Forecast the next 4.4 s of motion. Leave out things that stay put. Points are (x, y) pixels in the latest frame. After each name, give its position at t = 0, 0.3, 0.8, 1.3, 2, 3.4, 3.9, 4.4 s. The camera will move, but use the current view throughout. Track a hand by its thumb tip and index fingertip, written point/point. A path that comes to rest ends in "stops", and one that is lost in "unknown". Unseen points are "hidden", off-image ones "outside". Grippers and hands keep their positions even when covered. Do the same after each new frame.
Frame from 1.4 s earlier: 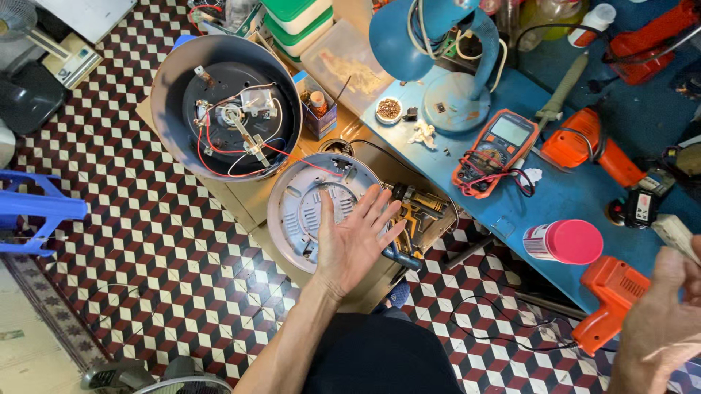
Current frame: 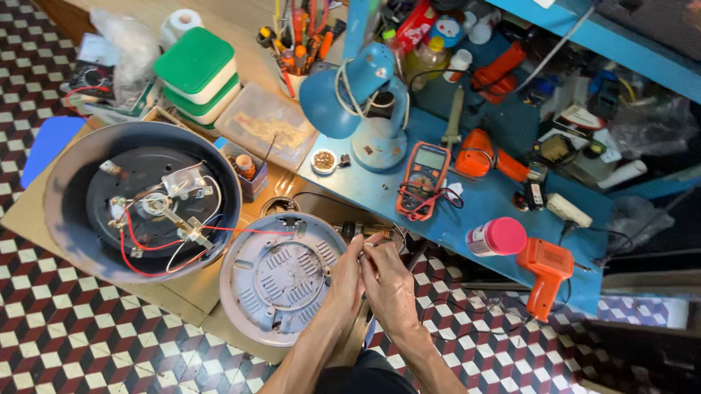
yellow and black cordless drill: (370, 232) (370, 232) (370, 232) (370, 232) (370, 232) (405, 264) (445, 319) (332, 309)
crumpled white tissue: hidden (365, 262) hidden hidden (299, 288) hidden hidden (190, 256)
left hand: (358, 234)/(383, 233) (369, 255)/(388, 255) (340, 257)/(354, 264) (350, 250)/(360, 275) (297, 269)/(300, 272) (289, 310)/(299, 309) (233, 284)/(240, 278) (203, 248)/(191, 234)
right hand: (365, 260)/(366, 247) (377, 276)/(377, 263) (368, 275)/(368, 261) (407, 273)/(402, 263) (398, 292)/(397, 289) (390, 290)/(400, 284) (414, 327)/(431, 322) (332, 318)/(344, 295)

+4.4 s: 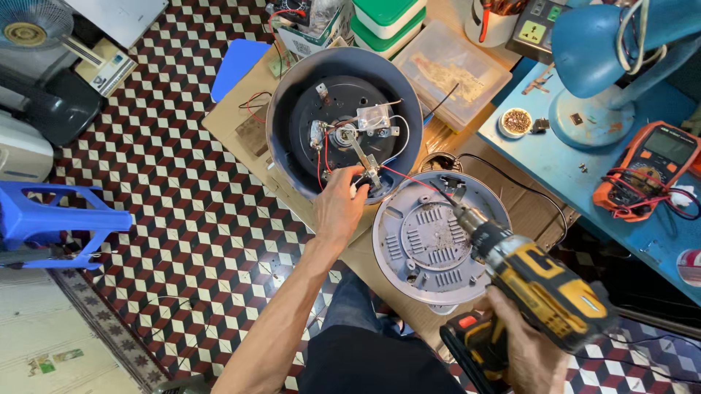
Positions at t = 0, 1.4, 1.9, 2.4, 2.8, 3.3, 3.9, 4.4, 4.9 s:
yellow and black cordless drill: (537, 290) (450, 231) (457, 232) (451, 225) (454, 226) (450, 217) (451, 200) stops
left hand: (367, 186)/(360, 170) (387, 182)/(380, 174) stops
right hand: (499, 294)/(516, 275) (424, 254)/(437, 243) (429, 256)/(442, 248) (425, 255)/(438, 238) (429, 258)/(441, 243) (426, 254)/(436, 238) (439, 238)/(446, 218) (437, 234)/(444, 212) (435, 240)/(443, 213)

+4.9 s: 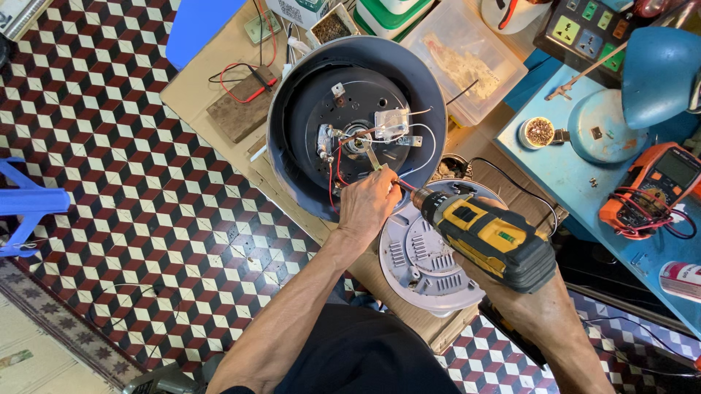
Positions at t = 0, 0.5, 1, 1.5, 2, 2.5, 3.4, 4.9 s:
yellow and black cordless drill: (491, 239) (488, 247) (484, 252) (481, 257) (479, 265) (512, 297) (581, 379) (550, 225)
crumpled white tissue: hidden hidden hidden hidden (383, 190) (378, 196) (379, 206) (381, 209)
left hand: (396, 185)/(391, 181) (394, 186)/(390, 182) (394, 187)/(388, 181) (393, 187)/(389, 173) (392, 186)/(389, 179) (393, 188)/(389, 182) (394, 198)/(394, 190) (403, 200)/(397, 193)
right hand: (458, 267)/(464, 235) (451, 271)/(455, 246) (447, 276)/(451, 259) (442, 278)/(448, 257) (439, 284)/(447, 262) (467, 308)/(475, 294) (552, 359)/(550, 348) (405, 199)/(405, 187)

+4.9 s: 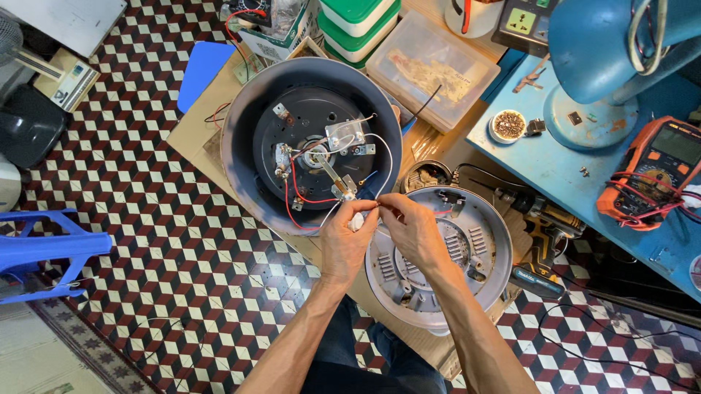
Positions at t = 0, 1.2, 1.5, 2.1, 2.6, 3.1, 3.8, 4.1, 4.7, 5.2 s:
crumpled white tissue: (356, 221) (362, 231) (365, 233) (372, 233) (378, 230) (387, 227) (429, 200) (442, 195) (414, 189) (387, 204)
small metal screw: hidden (385, 209) (388, 211) (404, 218) (410, 217) (420, 214) (457, 193) (470, 189) hidden hidden
left hand: (377, 211)/(372, 204) (382, 218)/(379, 206) (386, 220)/(386, 206) (399, 227)/(402, 216) (404, 223)/(410, 218) (412, 221)/(420, 210) (452, 199)/(455, 194) (465, 194)/(469, 189) (435, 182)/(436, 177) (411, 201)/(413, 196)
right hand: (381, 209)/(381, 198) (390, 219)/(393, 211) (392, 221)/(396, 212) (406, 229)/(413, 219) (410, 230)/(419, 216) (420, 226)/(426, 213) (463, 206)/(459, 199) (475, 204)/(471, 197) (565, 161)/(563, 165) (425, 211)/(417, 208)

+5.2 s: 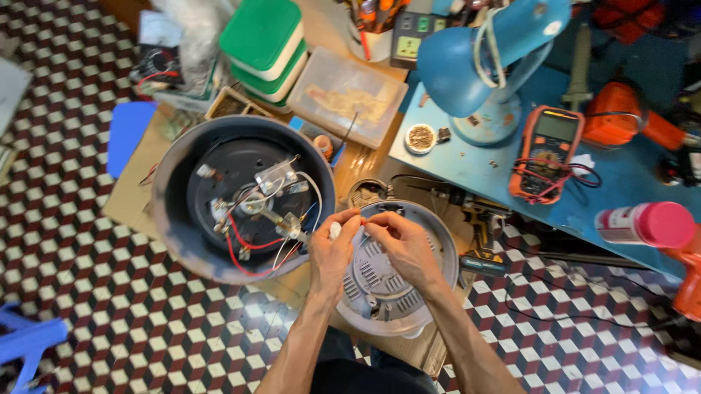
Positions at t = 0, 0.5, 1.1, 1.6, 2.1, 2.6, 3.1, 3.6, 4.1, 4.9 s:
round grey vented base cover with red wire: (392, 268) (392, 268) (392, 268) (392, 268) (392, 268) (389, 264) (411, 271) (425, 263) (385, 179) (352, 146)
crumpled white tissue: (334, 230) (327, 250) (327, 263) (329, 282) (330, 284) (322, 307) (316, 292) (307, 271) (293, 239) (267, 225)
left hand: (355, 222)/(357, 216) (345, 236)/(346, 229) (344, 247)/(349, 248) (344, 267)/(348, 274) (343, 269)/(352, 269) (339, 298)/(338, 304) (348, 307)/(352, 314) (330, 248)/(340, 262) (332, 226)/(278, 175) (297, 208)/(250, 165)
right hand: (368, 229)/(363, 227) (362, 237)/(365, 234) (354, 246)/(354, 243) (354, 265)/(353, 265) (364, 264)/(363, 260) (443, 265)/(437, 263) (482, 274)/(470, 259) (496, 265)/(470, 258) (418, 278)/(394, 275) (385, 283)/(370, 288)

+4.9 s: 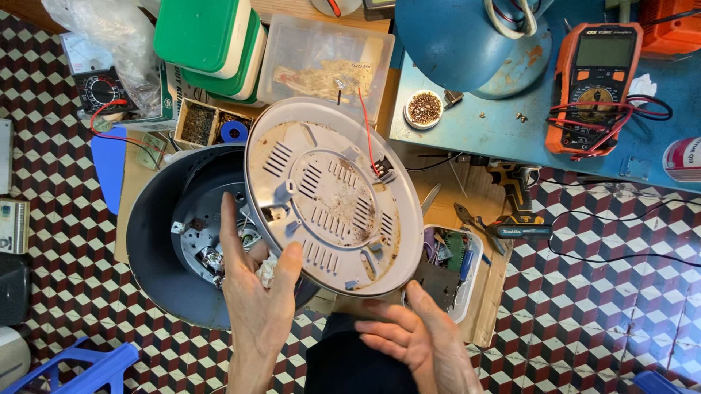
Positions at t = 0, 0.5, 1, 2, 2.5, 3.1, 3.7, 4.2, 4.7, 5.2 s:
round grey vented base cover with red wire: (333, 197) (347, 177) (363, 183) (366, 166) (366, 166) (347, 186) (349, 199) stops
crumpled white tissue: (267, 270) (244, 259) (206, 268) (228, 268) (267, 267) (283, 288) (279, 297) (433, 267) (454, 258) (461, 259)
left hand: (295, 245)/(230, 201) (267, 235)/(198, 188) (224, 223)/(133, 202) (244, 243)/(157, 207) (285, 253)/(209, 209) (305, 266)/(217, 233) (305, 267)/(217, 254) (442, 270)/(431, 249) (444, 263)/(455, 255) (448, 258)/(457, 258)
right hand: (416, 285)/(400, 285) (409, 194)/(422, 180) (410, 203)/(394, 198) (403, 181)/(411, 174) (390, 206)/(410, 176) (406, 198)/(418, 174) (409, 203)/(422, 178) (491, 232)/(490, 215) (464, 266)/(460, 247) (464, 268)/(462, 248)

